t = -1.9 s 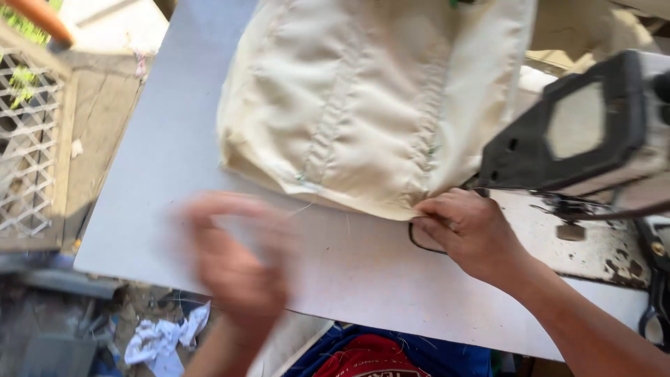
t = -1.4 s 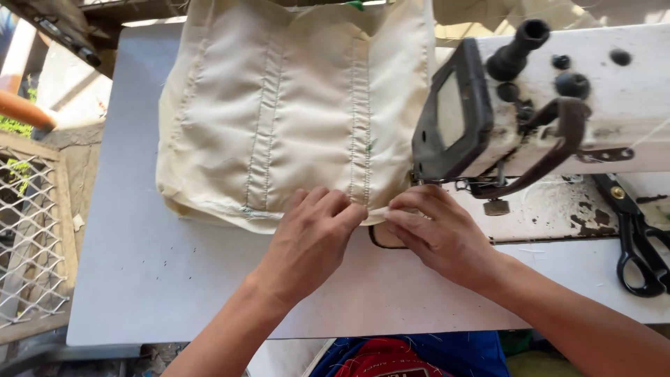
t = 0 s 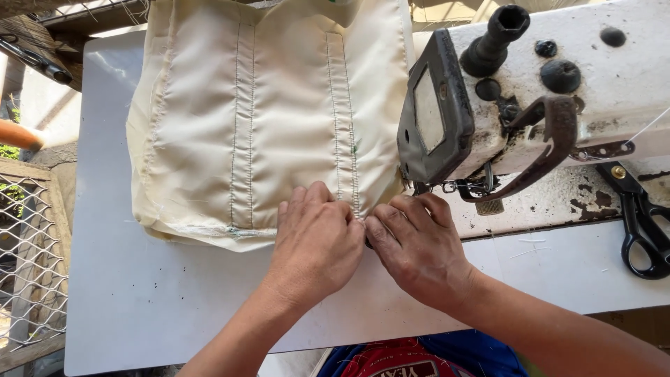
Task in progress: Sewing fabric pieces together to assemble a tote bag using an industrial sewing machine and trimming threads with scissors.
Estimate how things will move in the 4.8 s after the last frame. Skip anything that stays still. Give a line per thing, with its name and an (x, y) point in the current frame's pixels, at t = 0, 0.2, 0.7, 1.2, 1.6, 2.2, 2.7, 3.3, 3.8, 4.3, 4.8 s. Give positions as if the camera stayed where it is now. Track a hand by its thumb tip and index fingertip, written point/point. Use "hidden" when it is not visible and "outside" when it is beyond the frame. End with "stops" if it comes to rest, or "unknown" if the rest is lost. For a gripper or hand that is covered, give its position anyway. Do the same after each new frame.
cream tote bag with green handles: (285, 120) (291, 131) (281, 141) (281, 141) (275, 151) (286, 153) (282, 149) (275, 146) (276, 142) (276, 154) (278, 149)
left hand: (357, 223)/(348, 237) (383, 238)/(384, 222) (400, 231)/(395, 211) (403, 220)/(401, 205) (404, 206)/(403, 218) (399, 229)/(402, 214) (404, 227)/(397, 208) (400, 226)/(398, 214) (397, 226)/(391, 212) (410, 235)/(395, 223) (404, 233)/(400, 216)
right hand: (369, 221)/(369, 222) (392, 231)/(395, 240) (407, 243)/(394, 238) (405, 246)/(395, 239) (402, 247)/(389, 248) (410, 242)/(395, 240) (411, 243)/(396, 237) (402, 249)/(395, 236) (402, 240)/(398, 237) (409, 248)/(399, 237) (399, 252)/(392, 238)

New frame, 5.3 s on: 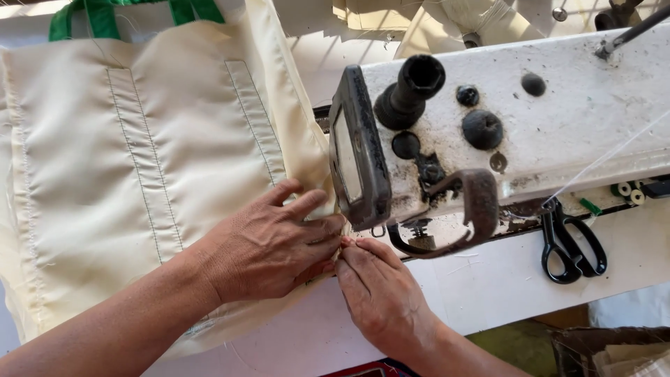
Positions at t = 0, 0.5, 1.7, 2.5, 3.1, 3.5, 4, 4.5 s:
cream tote bag with green handles: (188, 178) (188, 196) (176, 233) (161, 238) (154, 247) (162, 261) (168, 259) (162, 269)
left hand: (338, 258)/(336, 241) (351, 259)/(345, 236) (358, 271)/(341, 251) (350, 260)/(336, 241) (347, 267)/(333, 255) (352, 274)/(335, 255) (352, 266)/(339, 242) (352, 256)/(338, 233)
right hand: (344, 269)/(335, 258) (353, 264)/(344, 257) (370, 266)/(354, 258) (358, 253)/(347, 246) (354, 258)/(349, 248) (361, 258)/(351, 246) (363, 249)/(350, 239) (355, 243)/(346, 232)

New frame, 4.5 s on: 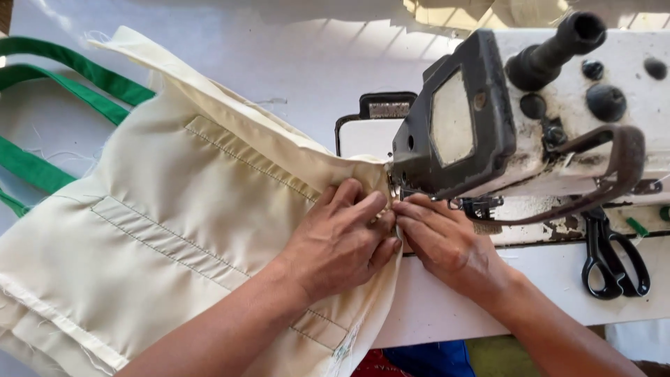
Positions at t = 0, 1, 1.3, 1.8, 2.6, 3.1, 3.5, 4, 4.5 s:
cream tote bag with green handles: (215, 228) (213, 244) (193, 224) (215, 204) (208, 215) (211, 221) (203, 226) (217, 216) (219, 207)
left hand: (399, 240)/(385, 216) (395, 241)/(383, 206) (364, 354)/(341, 278) (299, 299)/(299, 298) (285, 343)/(289, 331) (269, 351)/(273, 342) (271, 347)/(274, 337) (299, 342)/(292, 344) (290, 325)/(281, 337)
right hand: (401, 228)/(393, 216) (405, 221)/(392, 206) (374, 255)/(361, 250) (314, 343)/(325, 351) (347, 284)/(332, 268) (315, 304)/(301, 304) (300, 323)/(295, 317) (302, 323)/(312, 314) (300, 313)/(298, 308)

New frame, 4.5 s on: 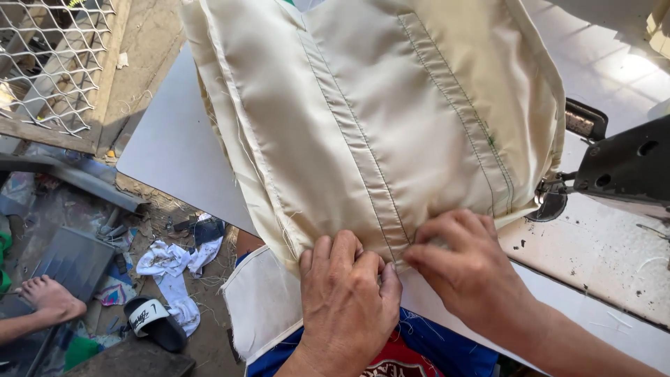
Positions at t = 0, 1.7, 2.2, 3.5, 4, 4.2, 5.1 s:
cream tote bag with green handles: (385, 131) (378, 203) (388, 222) (385, 221) (389, 214) (386, 214) (382, 213)
left hand: (390, 265)/(375, 272) (466, 315)/(461, 317) (504, 266)/(509, 251) (504, 278)/(517, 250) (511, 260)/(529, 232) (512, 239)/(520, 231) (505, 244)/(509, 218)
right hand: (410, 259)/(409, 255) (449, 358)/(437, 322) (470, 367)/(464, 336) (477, 361)/(458, 334) (483, 355)/(462, 324) (478, 359)/(462, 325) (475, 350)/(455, 330)

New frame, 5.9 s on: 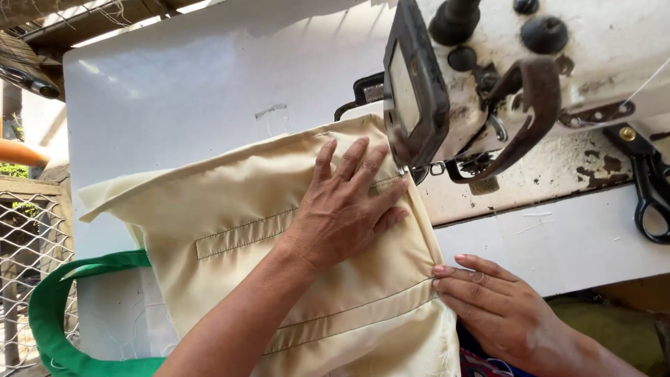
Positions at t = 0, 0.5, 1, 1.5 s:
left hand: (405, 209)/(405, 184) (405, 230)/(405, 210) (419, 255)/(416, 215) (413, 257)/(422, 225)

